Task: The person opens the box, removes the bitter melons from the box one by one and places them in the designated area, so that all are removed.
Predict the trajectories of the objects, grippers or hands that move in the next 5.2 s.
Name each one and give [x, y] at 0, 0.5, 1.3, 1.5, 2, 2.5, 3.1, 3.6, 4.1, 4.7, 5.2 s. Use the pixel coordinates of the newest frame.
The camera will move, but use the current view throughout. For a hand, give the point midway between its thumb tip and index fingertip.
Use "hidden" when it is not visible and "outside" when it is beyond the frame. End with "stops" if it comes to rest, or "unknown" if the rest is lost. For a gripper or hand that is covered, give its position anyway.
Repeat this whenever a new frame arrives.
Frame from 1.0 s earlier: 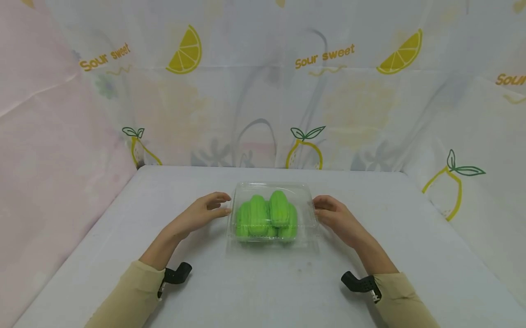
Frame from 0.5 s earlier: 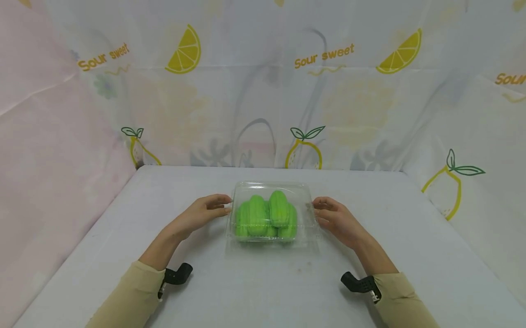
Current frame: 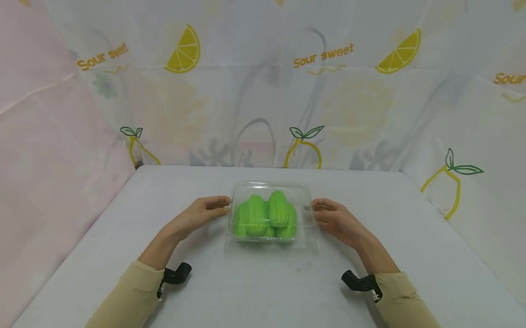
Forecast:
left hand: [225, 205] [225, 208] [226, 217] stops
right hand: [308, 210] [309, 212] [307, 219] [305, 217] [306, 215] [306, 215] [307, 215] [306, 218] [308, 220] stops

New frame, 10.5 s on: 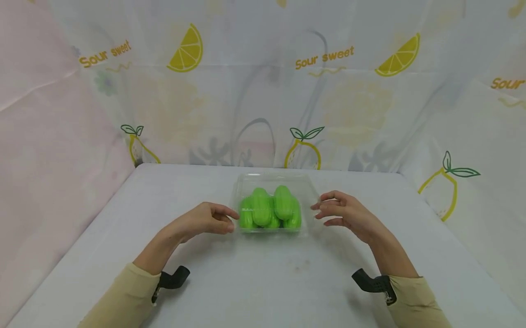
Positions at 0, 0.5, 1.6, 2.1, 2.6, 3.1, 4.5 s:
clear plastic clamshell box: [275, 207] [274, 206] [274, 203] [274, 200] [275, 199] [275, 197] [275, 193]
left hand: [230, 224] [228, 217] [228, 209] [229, 210] [229, 213] stops
right hand: [316, 205] [318, 198] [318, 186] [316, 184] [315, 184] [315, 179] [309, 166]

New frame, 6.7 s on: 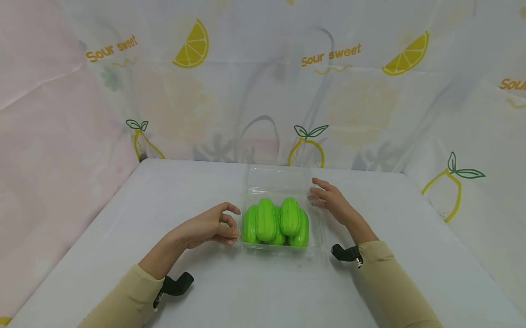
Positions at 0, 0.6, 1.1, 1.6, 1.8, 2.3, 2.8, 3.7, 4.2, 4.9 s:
green bitter melon: [290, 217] [290, 217] [290, 217] [290, 217] [290, 217] [290, 217] [290, 214] [296, 211] [299, 199] [315, 184]
right hand: [308, 185] [317, 179] [313, 181] [296, 197] [294, 199] [287, 207] [282, 211] [288, 211] [293, 200] [310, 184]

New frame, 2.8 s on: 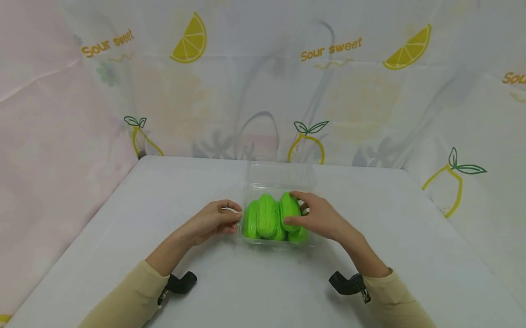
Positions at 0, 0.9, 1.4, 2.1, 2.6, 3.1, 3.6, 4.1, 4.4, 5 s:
green bitter melon: [290, 211] [295, 209] [298, 196] [315, 181] [324, 180] [327, 184] [325, 185] [322, 190] stops
right hand: [282, 208] [288, 208] [293, 197] [310, 181] [321, 179] [325, 183] [323, 184] stops

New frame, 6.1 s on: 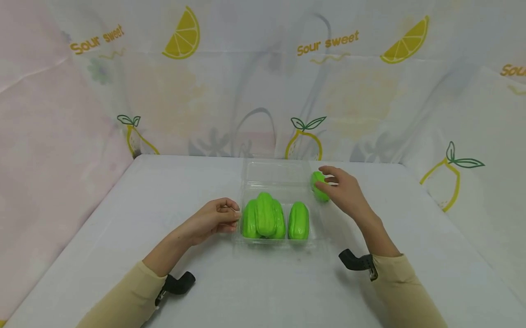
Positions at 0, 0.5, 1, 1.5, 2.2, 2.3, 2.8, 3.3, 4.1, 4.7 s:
green bitter melon: [298, 220] [298, 220] [298, 220] [299, 221] [297, 221] [297, 221] [296, 219] [296, 217] [297, 205] [301, 195]
right hand: [314, 176] [302, 189] [294, 205] [289, 217] [288, 221] [288, 222] [289, 220] [290, 217] [293, 208] [297, 197]

